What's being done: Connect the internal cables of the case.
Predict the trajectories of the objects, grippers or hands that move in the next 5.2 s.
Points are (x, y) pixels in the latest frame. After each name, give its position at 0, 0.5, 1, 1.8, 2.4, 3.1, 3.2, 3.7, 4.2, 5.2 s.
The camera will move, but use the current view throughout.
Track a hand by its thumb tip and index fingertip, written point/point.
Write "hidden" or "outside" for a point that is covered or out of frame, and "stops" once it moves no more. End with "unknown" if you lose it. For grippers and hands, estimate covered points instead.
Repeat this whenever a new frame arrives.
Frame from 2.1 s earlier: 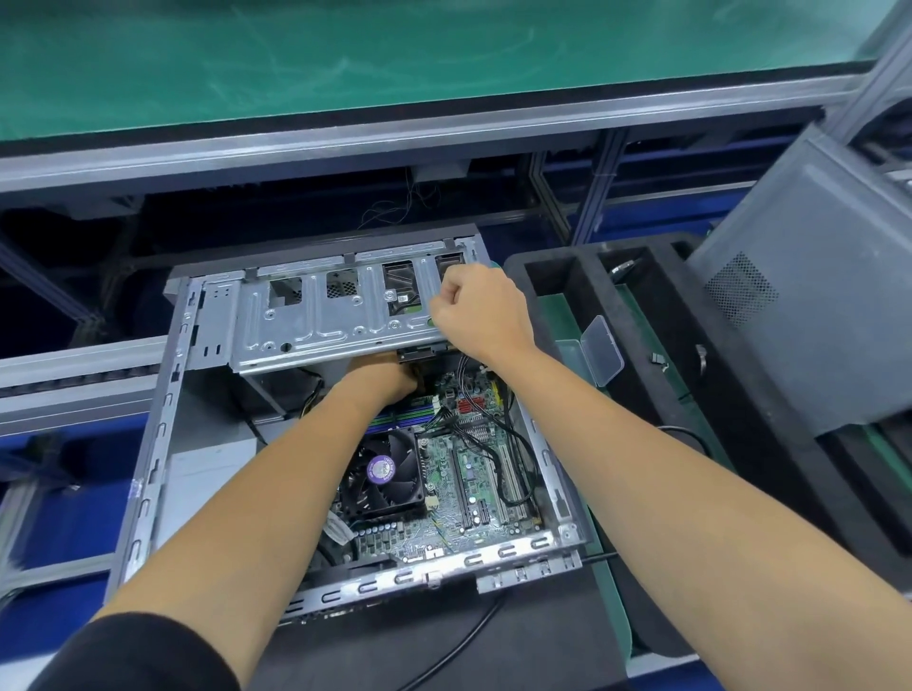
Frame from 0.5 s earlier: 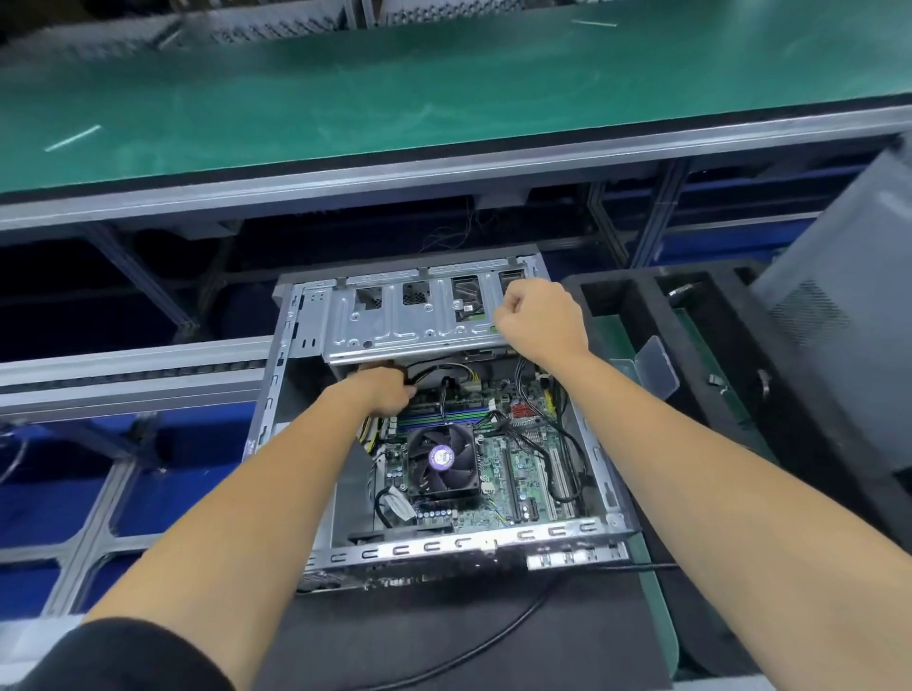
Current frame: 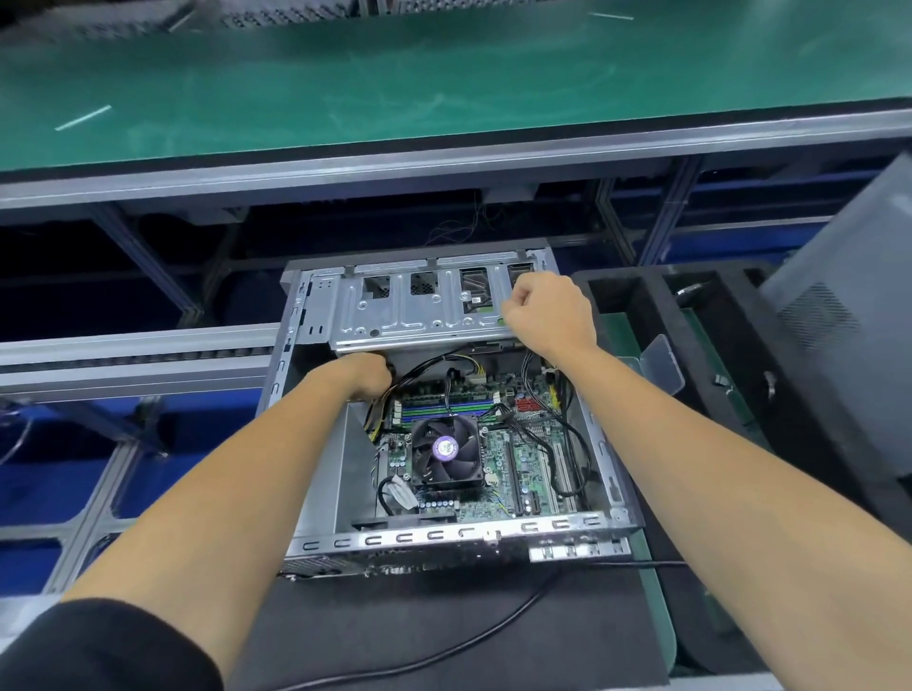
yellow and black power cable with white plug: (378, 413) (383, 413) (379, 420) (384, 409) (393, 397) (394, 387) (410, 375) (410, 405) (417, 414) (405, 392)
left hand: (366, 384)/(366, 397) (389, 426)/(366, 423) (390, 419)/(369, 405) (417, 385)/(395, 408) (436, 368)/(400, 415) (418, 409)/(421, 404) (405, 402)/(427, 387) (448, 398)/(429, 403) (417, 443)/(438, 427) (404, 382)/(405, 382)

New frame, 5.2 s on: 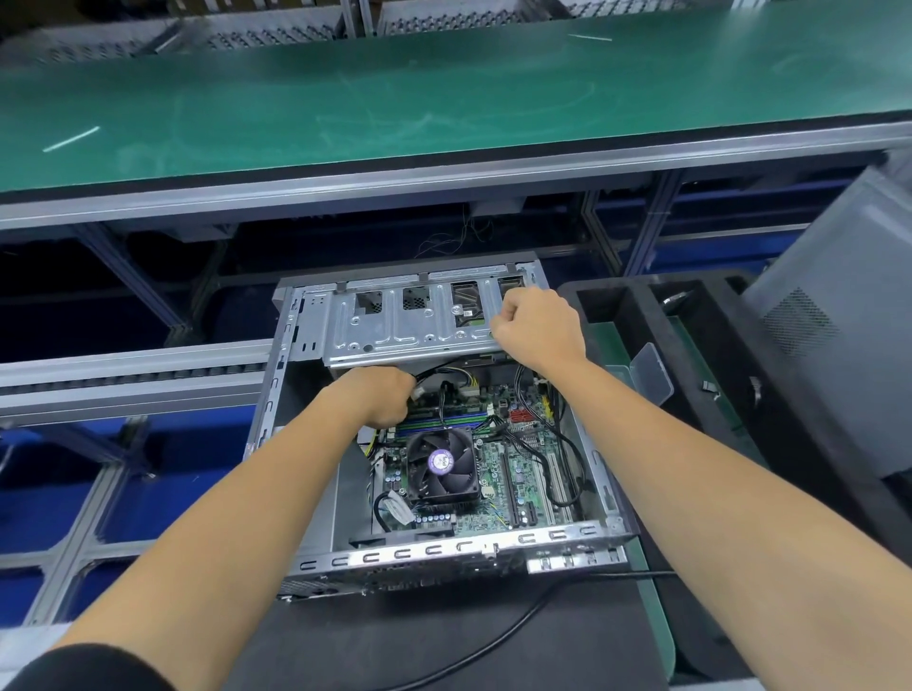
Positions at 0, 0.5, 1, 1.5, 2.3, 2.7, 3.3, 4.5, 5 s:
left hand: (398, 396)/(400, 396) (423, 392)/(415, 392) (407, 384)/(414, 382) (418, 386)/(426, 371) (431, 389)/(438, 383) (415, 386)/(421, 385) (423, 391)/(418, 391) (426, 386)/(435, 378) (421, 378)/(414, 384)

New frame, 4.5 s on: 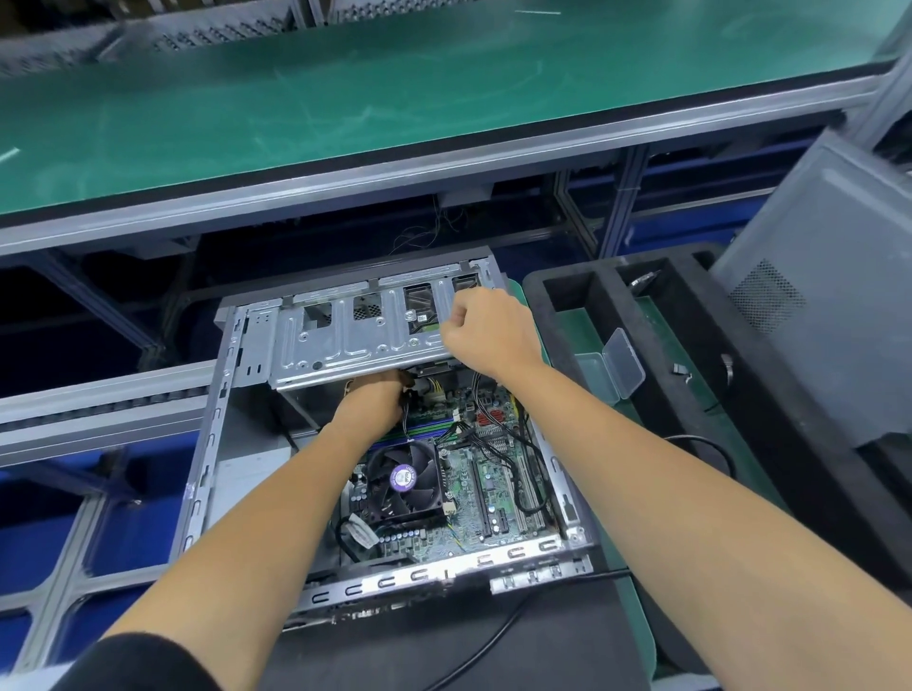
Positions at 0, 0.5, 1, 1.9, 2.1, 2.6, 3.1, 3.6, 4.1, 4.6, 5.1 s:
left hand: (387, 398)/(398, 386) (381, 390)/(375, 396) (385, 396)/(377, 400) (387, 393)/(400, 375) (388, 387)/(399, 371) (386, 389)/(386, 381) (385, 399)/(392, 387) (388, 391)/(386, 383) (392, 387)/(393, 390) stops

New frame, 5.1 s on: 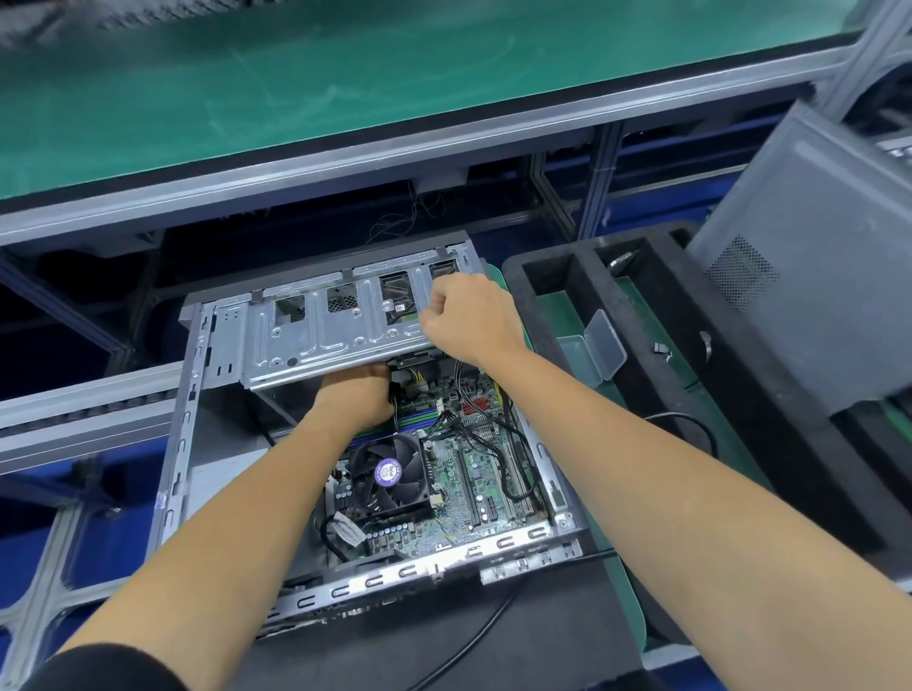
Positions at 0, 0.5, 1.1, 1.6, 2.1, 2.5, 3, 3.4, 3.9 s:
flat black cable with white connector: (695, 378) (695, 378) (695, 378) (695, 378) (695, 378) (695, 378) (695, 378) (695, 378) (708, 351)
left hand: (385, 393)/(376, 379) (388, 384)/(379, 374) (373, 400)/(377, 390) (387, 316)/(392, 327) (424, 328)/(423, 342) (530, 277)/(504, 312) (627, 326)/(629, 333) (631, 326)/(623, 337) (616, 322)/(610, 335)
right hand: (438, 309)/(443, 313) (438, 311)/(442, 315) (437, 314)/(446, 320) (421, 304)/(416, 320) (489, 281)/(461, 292) (574, 247)/(550, 249) (693, 266)/(677, 273) (717, 272)/(695, 281) (670, 349)/(669, 343)

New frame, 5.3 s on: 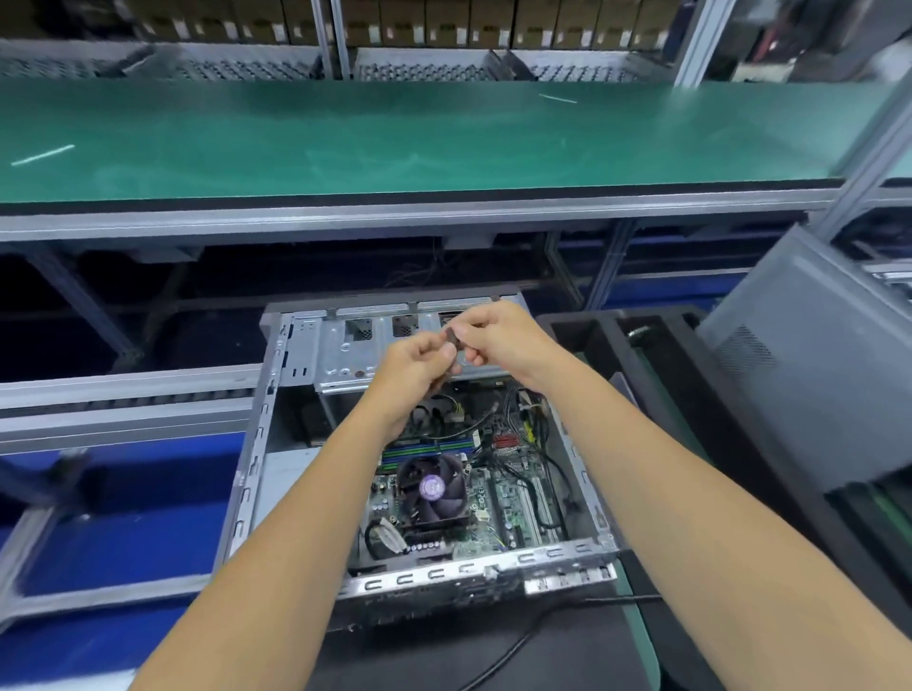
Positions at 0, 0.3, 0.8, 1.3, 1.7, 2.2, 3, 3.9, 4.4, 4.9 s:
flat black cable with white connector: (459, 406) (437, 434) (455, 437) (481, 441) (535, 395) (512, 450) (533, 467) (518, 453) (521, 428) (512, 456)
left hand: (452, 347)/(462, 350) (466, 381)/(476, 382) (484, 373)/(496, 384) (472, 372)/(489, 385) (478, 412)/(488, 397) (480, 396)/(486, 425) (494, 405)/(503, 410) (507, 391)/(510, 399) (504, 399)/(505, 394) (483, 430)/(472, 425)
right hand: (461, 330)/(444, 333) (495, 325)/(485, 322) (507, 349)/(495, 352) (476, 361)/(473, 368) (510, 325)/(500, 337) (513, 346)/(498, 362) (512, 343)/(504, 359) stops

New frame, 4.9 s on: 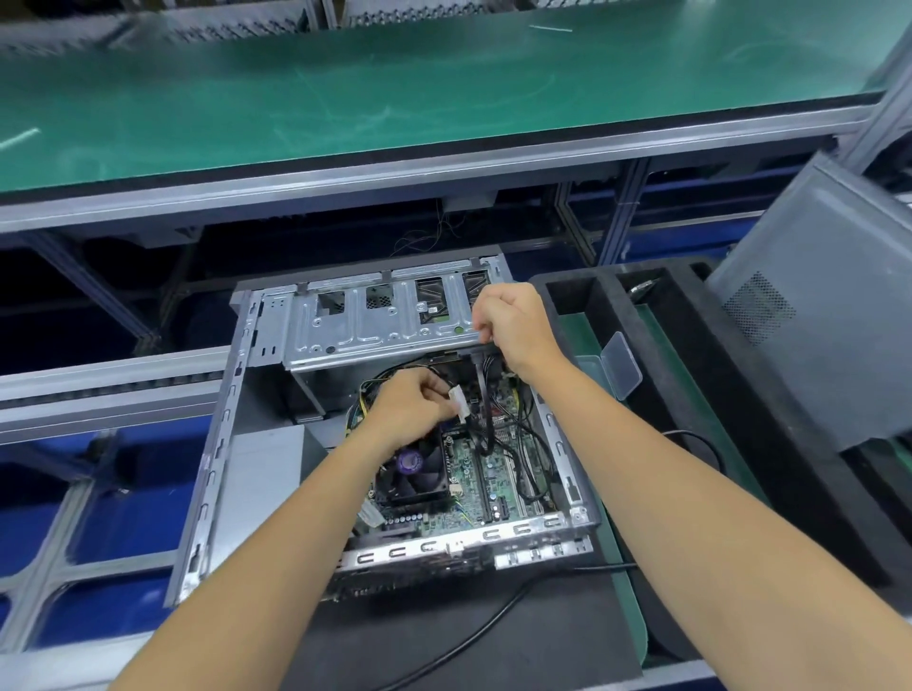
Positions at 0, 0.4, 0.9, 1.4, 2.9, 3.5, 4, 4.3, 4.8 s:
left hand: (459, 401)/(449, 396) (439, 383)/(426, 385) (460, 395)/(449, 396) (464, 414)/(472, 409) (474, 405)/(476, 404) (482, 399)/(486, 401) (472, 401)/(471, 406) (486, 397)/(479, 406) (455, 441)/(457, 442)

